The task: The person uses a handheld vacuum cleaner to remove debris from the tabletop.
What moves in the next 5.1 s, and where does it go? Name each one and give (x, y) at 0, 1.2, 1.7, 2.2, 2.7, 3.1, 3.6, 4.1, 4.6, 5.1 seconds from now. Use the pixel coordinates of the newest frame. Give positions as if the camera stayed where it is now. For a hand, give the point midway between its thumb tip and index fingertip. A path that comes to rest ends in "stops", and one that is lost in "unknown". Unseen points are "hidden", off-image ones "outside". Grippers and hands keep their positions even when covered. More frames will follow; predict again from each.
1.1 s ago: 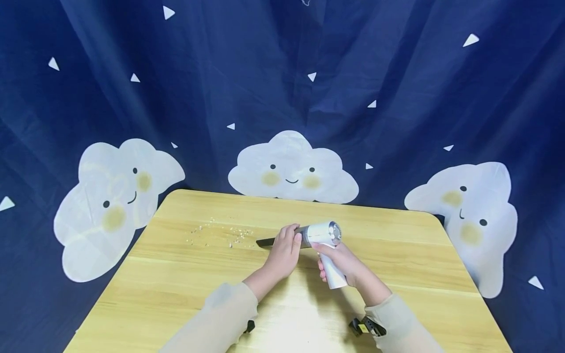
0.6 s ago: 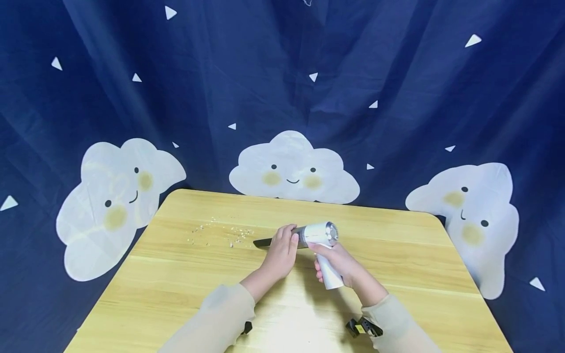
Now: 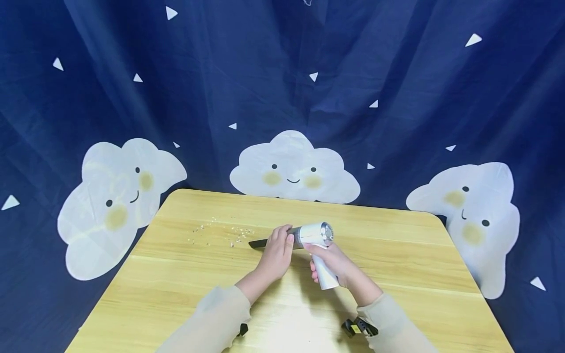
white handheld vacuum cleaner with black nozzle: (309, 235) (311, 240) (301, 240) (294, 238) (294, 237) (297, 236) (300, 234) (303, 234) (308, 231) (309, 229)
left hand: (291, 230) (292, 237) (282, 237) (275, 237) (276, 234) (280, 232) (283, 230) (286, 228) (292, 226) (293, 222)
right hand: (305, 251) (309, 259) (300, 258) (293, 255) (291, 255) (294, 253) (294, 250) (298, 249) (302, 245) (302, 242)

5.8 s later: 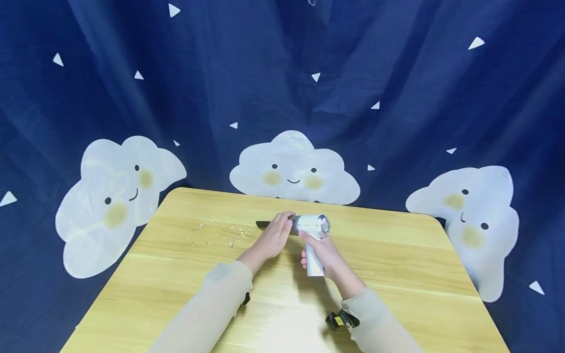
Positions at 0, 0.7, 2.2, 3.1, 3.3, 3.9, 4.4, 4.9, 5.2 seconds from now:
white handheld vacuum cleaner with black nozzle: (305, 225) (301, 222) (296, 224) (293, 225) (291, 226) (290, 227) (292, 226) (293, 222) (291, 220)
left hand: (291, 217) (286, 215) (280, 219) (275, 221) (273, 223) (272, 225) (274, 222) (277, 217) (276, 214)
right hand: (299, 237) (295, 234) (291, 238) (287, 239) (286, 241) (286, 243) (284, 240) (285, 235) (284, 232)

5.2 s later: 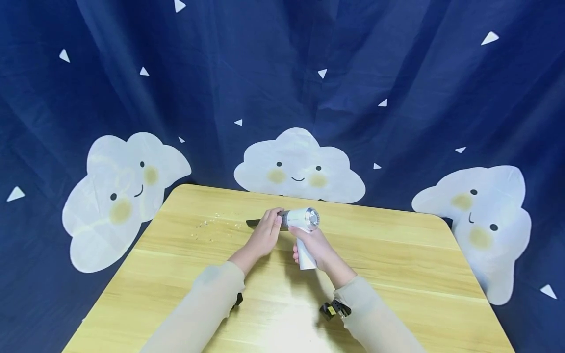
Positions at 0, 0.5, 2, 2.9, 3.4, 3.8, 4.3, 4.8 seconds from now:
white handheld vacuum cleaner with black nozzle: (295, 219) (291, 217) (285, 221) (280, 220) (279, 218) (278, 216) (276, 218) (285, 217)
left hand: (280, 213) (276, 212) (268, 217) (263, 215) (263, 212) (262, 211) (261, 212) (270, 210)
right hand: (288, 231) (284, 229) (279, 233) (272, 233) (271, 230) (271, 228) (269, 229) (277, 227)

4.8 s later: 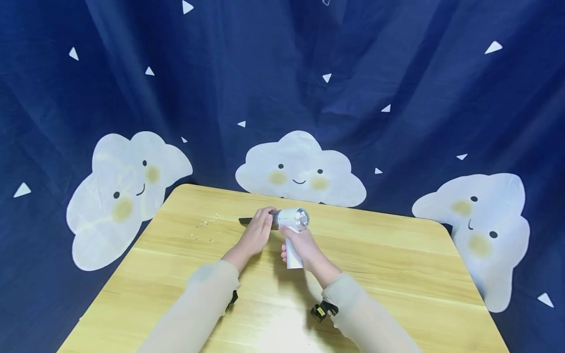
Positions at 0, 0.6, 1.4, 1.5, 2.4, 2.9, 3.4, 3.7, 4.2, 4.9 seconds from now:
white handheld vacuum cleaner with black nozzle: (286, 219) (286, 215) (281, 213) (280, 213) (269, 212) (264, 212) (264, 211) (265, 212) (261, 214) (256, 214)
left hand: (271, 211) (273, 207) (268, 205) (267, 204) (255, 205) (251, 205) (249, 205) (250, 206) (247, 208) (241, 208)
right hand: (279, 229) (279, 225) (275, 222) (274, 222) (262, 222) (257, 222) (257, 221) (259, 222) (255, 224) (250, 224)

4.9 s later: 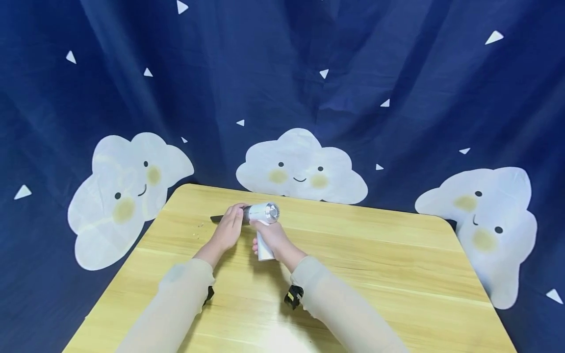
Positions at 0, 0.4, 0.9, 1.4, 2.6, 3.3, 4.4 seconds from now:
white handheld vacuum cleaner with black nozzle: (256, 213) (256, 213) (257, 214) (252, 215) (240, 216) (250, 215) (272, 220)
left hand: (241, 207) (241, 207) (241, 208) (237, 209) (224, 211) (234, 211) (256, 215)
right hand: (250, 223) (249, 224) (250, 226) (245, 226) (234, 228) (243, 227) (265, 233)

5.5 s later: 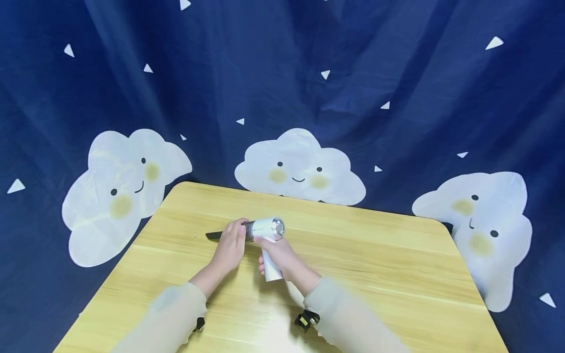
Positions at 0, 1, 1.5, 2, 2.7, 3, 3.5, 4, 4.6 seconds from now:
white handheld vacuum cleaner with black nozzle: (261, 229) (247, 227) (245, 227) (249, 221) (264, 217) (260, 216) (258, 217) (274, 218) (290, 220)
left hand: (244, 224) (231, 221) (228, 220) (233, 214) (250, 210) (246, 208) (244, 207) (259, 211) (274, 213)
right hand: (253, 242) (239, 239) (236, 237) (241, 231) (256, 228) (252, 227) (250, 226) (266, 230) (284, 232)

